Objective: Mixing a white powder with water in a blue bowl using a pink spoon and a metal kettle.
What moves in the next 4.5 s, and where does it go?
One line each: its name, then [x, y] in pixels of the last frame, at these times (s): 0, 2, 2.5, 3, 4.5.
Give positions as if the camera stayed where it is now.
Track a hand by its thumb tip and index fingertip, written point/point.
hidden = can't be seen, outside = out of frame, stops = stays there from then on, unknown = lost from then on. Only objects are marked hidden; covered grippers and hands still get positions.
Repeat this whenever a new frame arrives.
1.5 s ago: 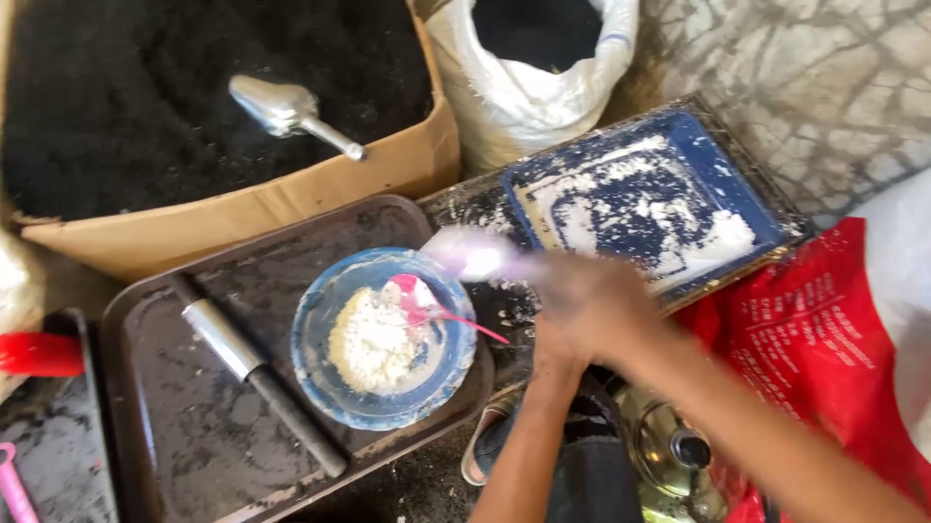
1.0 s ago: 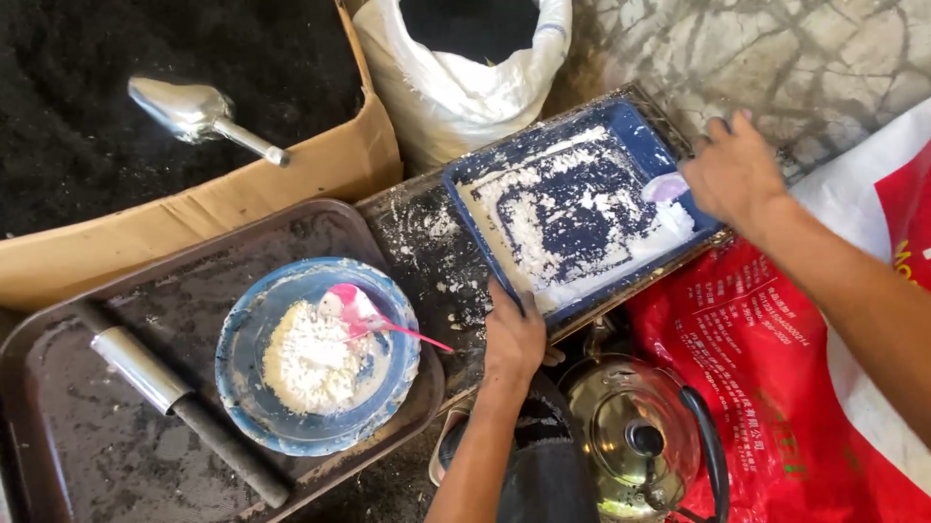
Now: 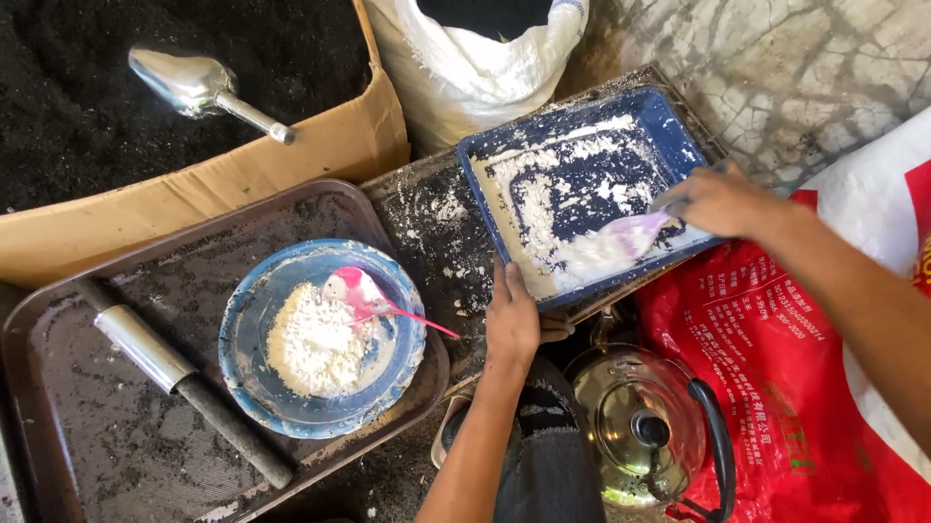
light purple plastic spoon: [647, 227] [369, 322] [347, 317] [581, 217] [581, 222]
bright pink plastic spoon: [387, 307] [387, 307] [387, 307] [387, 307] [316, 351]
right hand: [663, 210]/[649, 210] [378, 361]/[353, 344] [350, 357]/[321, 336] [582, 254]/[589, 227] [359, 383]/[287, 343]

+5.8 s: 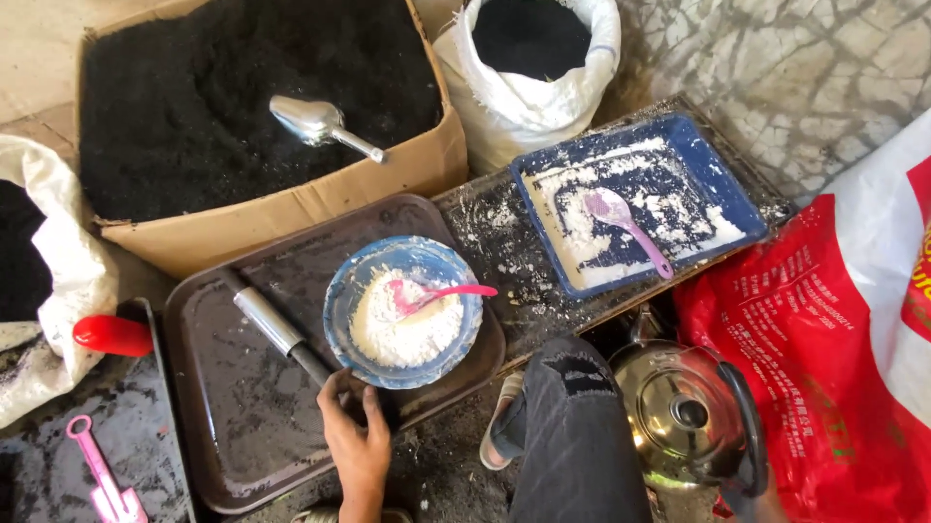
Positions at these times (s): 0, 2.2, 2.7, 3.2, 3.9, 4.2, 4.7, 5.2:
metal kettle with black handle: [684, 415] hidden hidden [625, 290] [706, 278] [719, 307] [746, 367] [784, 452]
left hand: [370, 392]/[347, 372] [325, 410]/[323, 386] [323, 410]/[316, 385] [313, 417]/[315, 393] [320, 413]/[319, 390] [323, 411]/[322, 389] [331, 407]/[329, 386] [342, 403]/[338, 387]

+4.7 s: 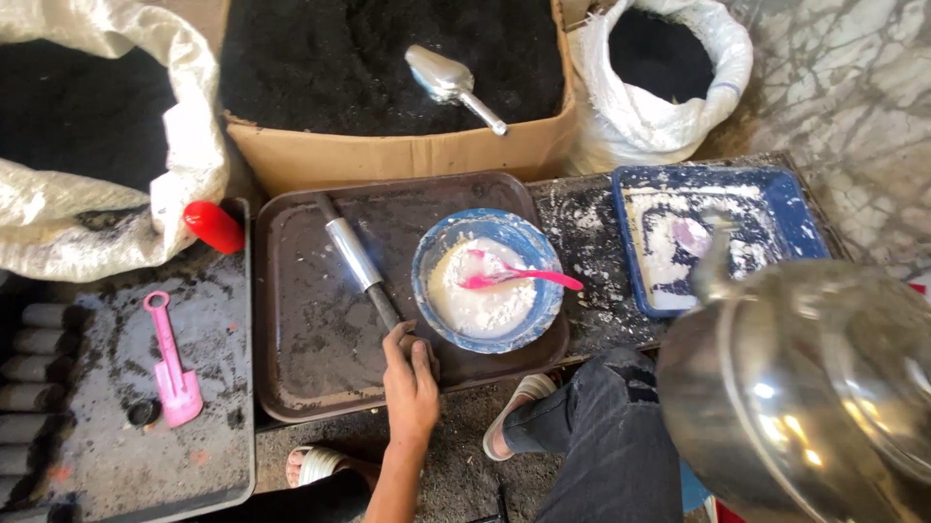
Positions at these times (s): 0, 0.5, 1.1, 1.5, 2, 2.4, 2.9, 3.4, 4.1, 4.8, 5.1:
light purple plastic spoon: [694, 238] [694, 238] [694, 238] [694, 238] [717, 252] [714, 275] [706, 270] [542, 290] [694, 275] stops
bright pink plastic spoon: [516, 276] [516, 276] [516, 276] [516, 276] [516, 276] [516, 276] [516, 276] [516, 276] [516, 276] [520, 245] [494, 248]
metal kettle with black handle: [797, 417] [835, 507] [743, 483] [729, 468] stops
left hand: [417, 343]/[415, 324] [425, 343]/[420, 328] [434, 341]/[422, 324] [432, 341]/[422, 324] [445, 345]/[423, 325] [448, 343]/[426, 326] [447, 345]/[424, 326] [439, 344]/[420, 325] [427, 275]/[403, 272] [420, 254]/[423, 256] [414, 245]/[428, 257]

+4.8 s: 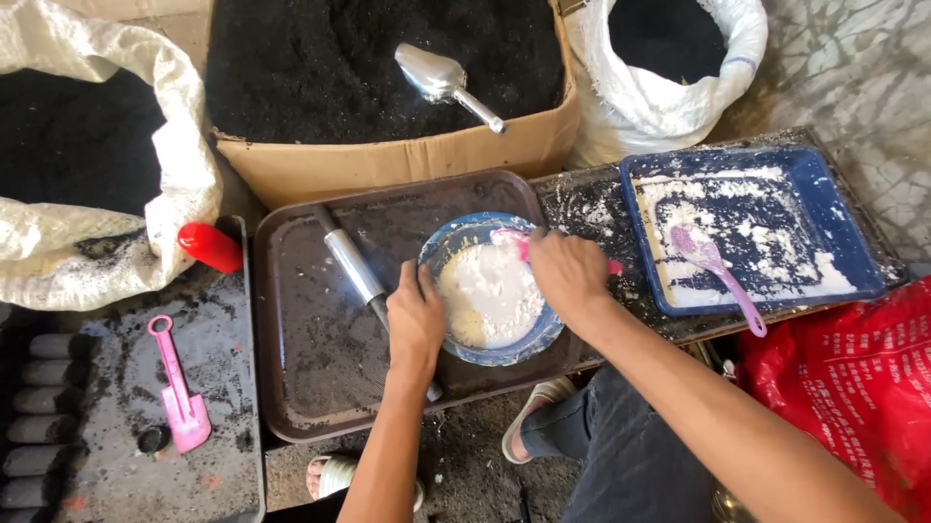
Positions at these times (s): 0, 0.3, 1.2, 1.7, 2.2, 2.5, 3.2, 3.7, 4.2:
bright pink plastic spoon: [529, 248] [502, 252] [513, 328] [521, 269] [475, 309] [484, 337] [533, 332] [490, 270] [483, 338]
round blue bowl: [492, 289] [492, 287] [492, 302] [484, 302] [489, 315] [489, 321] [484, 311] [482, 303] [486, 314]
left hand: [423, 267]/[427, 268] [417, 259]/[432, 269] [423, 255]/[430, 263] [416, 302]/[419, 306] [414, 290]/[419, 299] [410, 285]/[413, 294] [406, 286]/[407, 292] [409, 292]/[402, 288] [412, 289]/[409, 294]
right hand: [545, 260]/[544, 258] [517, 255]/[515, 261] [529, 322]/[523, 329] [535, 280]/[534, 279] [488, 311]/[489, 320] [505, 339]/[507, 346] [556, 321]/[537, 326] [506, 284]/[508, 289] [505, 333]/[501, 337]

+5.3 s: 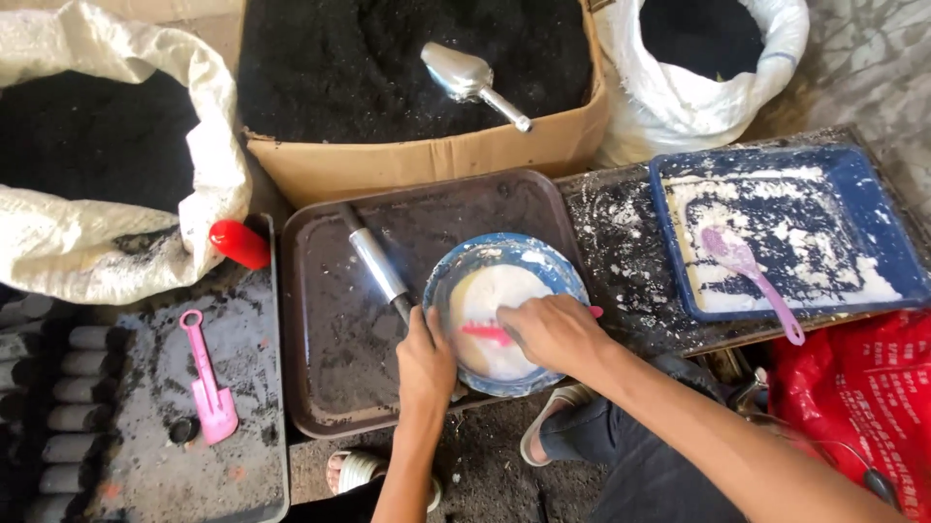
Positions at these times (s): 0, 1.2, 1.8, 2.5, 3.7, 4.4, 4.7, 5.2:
bright pink plastic spoon: [499, 331] [522, 348] [491, 287] [550, 273] [562, 279] [548, 298] [503, 281] [532, 347]
left hand: [434, 310]/[434, 312] [434, 311]/[422, 306] [437, 297]/[430, 294] [442, 295]/[435, 296] [449, 325]/[439, 315] [479, 374]/[436, 340] [462, 344]/[434, 316] [430, 309]/[426, 297]
right hand: [519, 326]/[516, 331] [548, 366]/[546, 368] [509, 290]/[511, 295] [570, 280]/[558, 275] [576, 295]/[580, 308] [529, 314]/[573, 310] [501, 313]/[528, 316] [555, 342]/[549, 345]

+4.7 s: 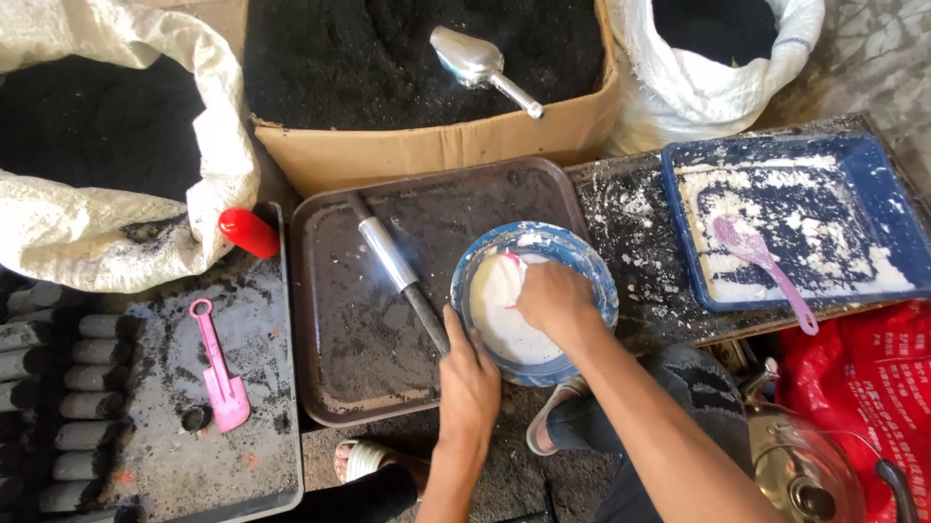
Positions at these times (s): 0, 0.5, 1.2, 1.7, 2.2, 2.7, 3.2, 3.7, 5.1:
light purple plastic spoon: [765, 264] [765, 264] [765, 264] [765, 264] [765, 264] [764, 254] [752, 179] [740, 201] [740, 201]
bright pink plastic spoon: [515, 273] [544, 339] [496, 293] [566, 302] [528, 317] [562, 342] stops
left hand: [477, 336]/[447, 307] [444, 301]/[439, 288] [446, 300]/[442, 284] [446, 299]/[441, 285] [448, 300]/[442, 288] [452, 299]/[445, 287] [458, 300]/[449, 288] stops
right hand: [514, 304]/[542, 307] [570, 333]/[564, 337] [519, 298]/[501, 287] [587, 299]/[555, 303] [555, 327]/[531, 321] [738, 275]/[774, 252] [807, 212]/[769, 193] [823, 222]/[753, 197] [768, 208]/[756, 204]

